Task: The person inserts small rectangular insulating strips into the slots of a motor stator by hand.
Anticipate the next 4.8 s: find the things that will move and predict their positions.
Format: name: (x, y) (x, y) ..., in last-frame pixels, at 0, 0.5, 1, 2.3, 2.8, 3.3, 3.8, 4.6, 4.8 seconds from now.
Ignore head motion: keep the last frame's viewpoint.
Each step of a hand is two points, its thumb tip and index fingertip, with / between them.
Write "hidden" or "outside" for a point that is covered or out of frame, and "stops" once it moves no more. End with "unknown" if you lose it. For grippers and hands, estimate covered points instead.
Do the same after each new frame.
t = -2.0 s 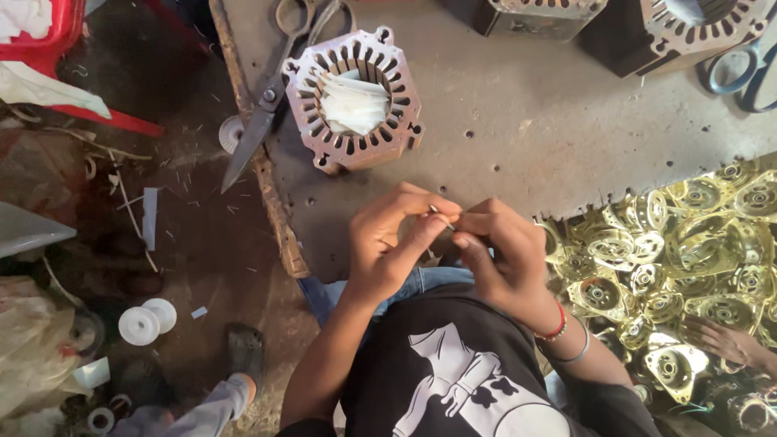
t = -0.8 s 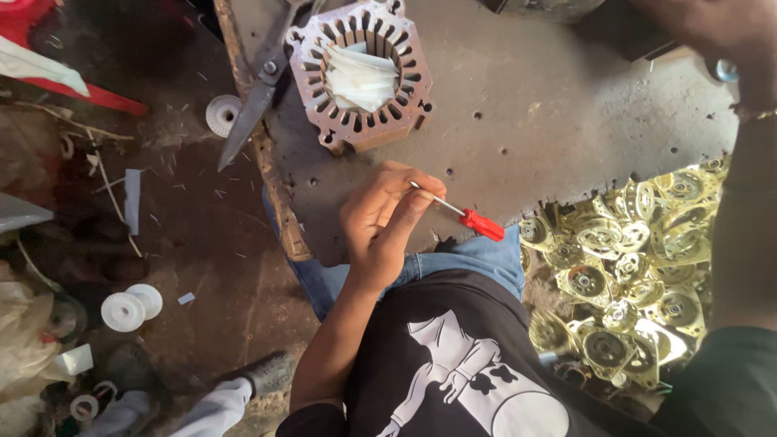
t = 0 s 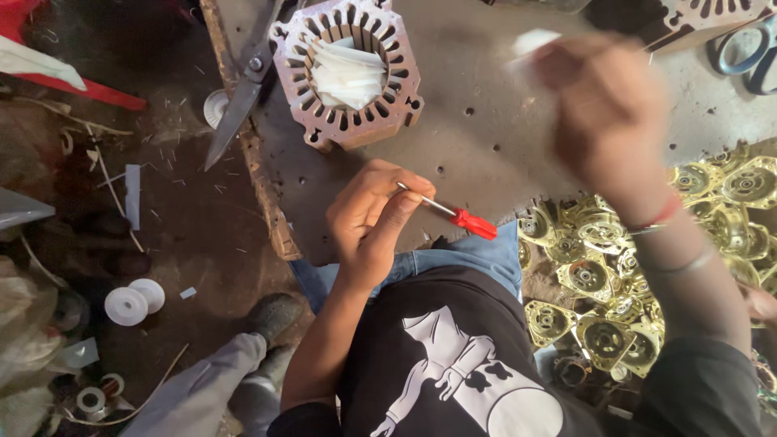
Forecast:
red-handled screwdriver: (452, 214) (461, 220) (607, 149) (509, 179) (493, 191) (489, 189) (483, 207) (507, 210) (482, 190)
stack of white insulating strips: (532, 49) (470, 81) (482, 88) (475, 82) stops
left hand: (411, 192)/(419, 183) (429, 206)/(432, 196) (493, 151)/(502, 118) (444, 215)/(463, 187) (441, 214)/(456, 190) (439, 211)/(449, 194) (442, 218)/(455, 177) (426, 211)/(431, 197) (430, 223)/(446, 195)
right hand: (553, 95)/(551, 65) (487, 223)/(494, 186) (617, 119)/(590, 120) (540, 211)/(503, 170) (527, 215)/(485, 181) (513, 219)/(481, 179) (508, 209)/(484, 201) (541, 238)/(500, 201) (520, 225)/(479, 185)

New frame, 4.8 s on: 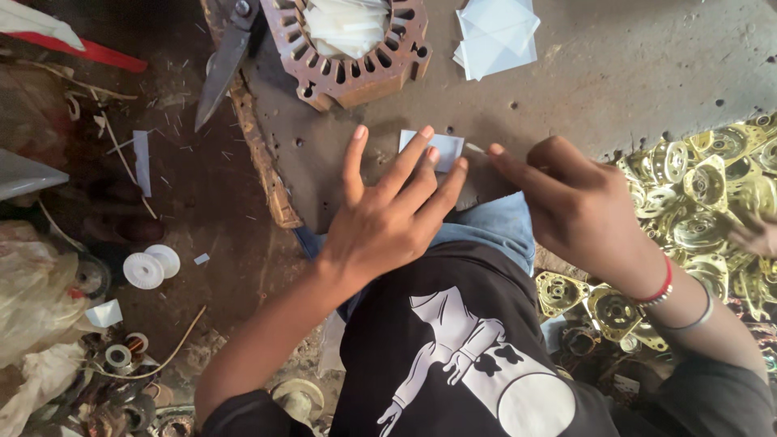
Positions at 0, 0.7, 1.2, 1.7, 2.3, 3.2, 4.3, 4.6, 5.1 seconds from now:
red-handled screwdriver: (498, 158) (486, 146) (492, 171) (564, 144) (580, 139) (581, 146) (485, 154) (480, 186) (527, 199)
white insulating strip: hidden hidden hidden hidden hidden (449, 144) (428, 160) (426, 168) (429, 142)
left hand: (439, 194)/(458, 164) (437, 195)/(446, 158) (451, 210)/(448, 154) (357, 58)/(377, 30) (373, 14)/outside (439, 187)/(461, 160) (440, 203)/(449, 166) (465, 213)/(450, 151) (431, 181)/(430, 144)
right hand: (538, 197)/(494, 153) (524, 185)/(475, 132) (546, 180)/(484, 166) (567, 137)/(558, 108) (590, 141)/(570, 111) (587, 146)/(569, 118) (529, 195)/(474, 149) (522, 204)/(471, 181) (563, 220)/(521, 187)

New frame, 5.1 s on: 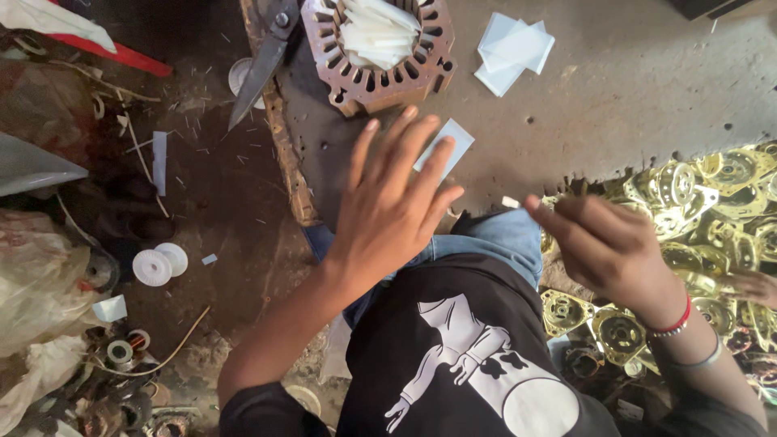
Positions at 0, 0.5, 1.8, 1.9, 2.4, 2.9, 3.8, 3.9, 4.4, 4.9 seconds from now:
red-handled screwdriver: (534, 210) (507, 183) (590, 165) (591, 163) (598, 156) (594, 162) (505, 169) (505, 173) (499, 189) (525, 193)
white insulating strip: (443, 151) (454, 165) outside outside hidden hidden hidden hidden hidden hidden
left hand: (443, 188)/(444, 153) (458, 204)/(472, 181) outside outside (473, 80)/(501, 45) (532, 59)/(552, 19) (452, 198)/(469, 167) (453, 200)/(467, 168) (473, 188)/(472, 156) (441, 186)/(456, 163)
right hand: (568, 232)/(529, 197) (547, 214)/(498, 174) (597, 161)/(587, 143) (599, 161)/(589, 142) (604, 157)/(592, 141) (601, 166)/(586, 148) (542, 197)/(502, 163) (545, 203)/(497, 165) (545, 210)/(496, 184) (561, 215)/(523, 182)

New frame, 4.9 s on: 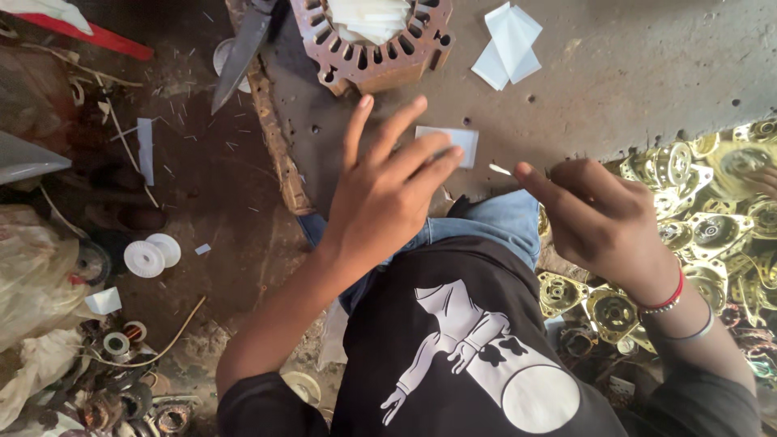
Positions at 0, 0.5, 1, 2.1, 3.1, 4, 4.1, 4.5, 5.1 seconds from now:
red-handled screwdriver: (524, 178) (501, 169) (489, 178) (609, 124) (605, 129) (503, 159) (499, 174) (463, 269) (509, 157)
white insulating strip: hidden hidden hidden hidden (448, 131) (442, 147) (442, 147) (443, 143) (443, 170)
left hand: (439, 171)/(454, 148) (448, 191)/(461, 164) (454, 190)/(460, 143) (405, 4)/outside (457, 166)/(455, 136) (458, 188)/(469, 151) (455, 190)/(467, 150) (456, 177)/(460, 158) (444, 178)/(459, 162)
right hand: (561, 201)/(523, 167) (545, 192)/(492, 158) (524, 188)/(491, 171) (619, 135)/(619, 105) (610, 137)/(601, 113) (533, 185)/(497, 153) (526, 190)/(494, 165) (495, 268)/(463, 255) (534, 181)/(504, 148)

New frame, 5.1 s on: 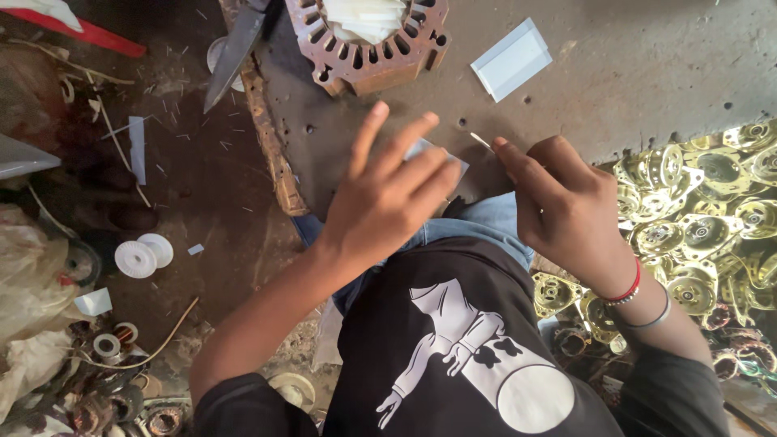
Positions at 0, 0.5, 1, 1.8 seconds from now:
red-handled screwdriver: (503, 154) (486, 157) (471, 166) (602, 147)
white insulating strip: (435, 168) (423, 156) (412, 152) outside
left hand: (436, 176)/(451, 160) (437, 191)/(447, 164) (429, 183)/(437, 142) outside
right hand: (528, 178)/(498, 145) (521, 192)/(480, 149) (504, 186)/(465, 155) (612, 151)/(609, 117)

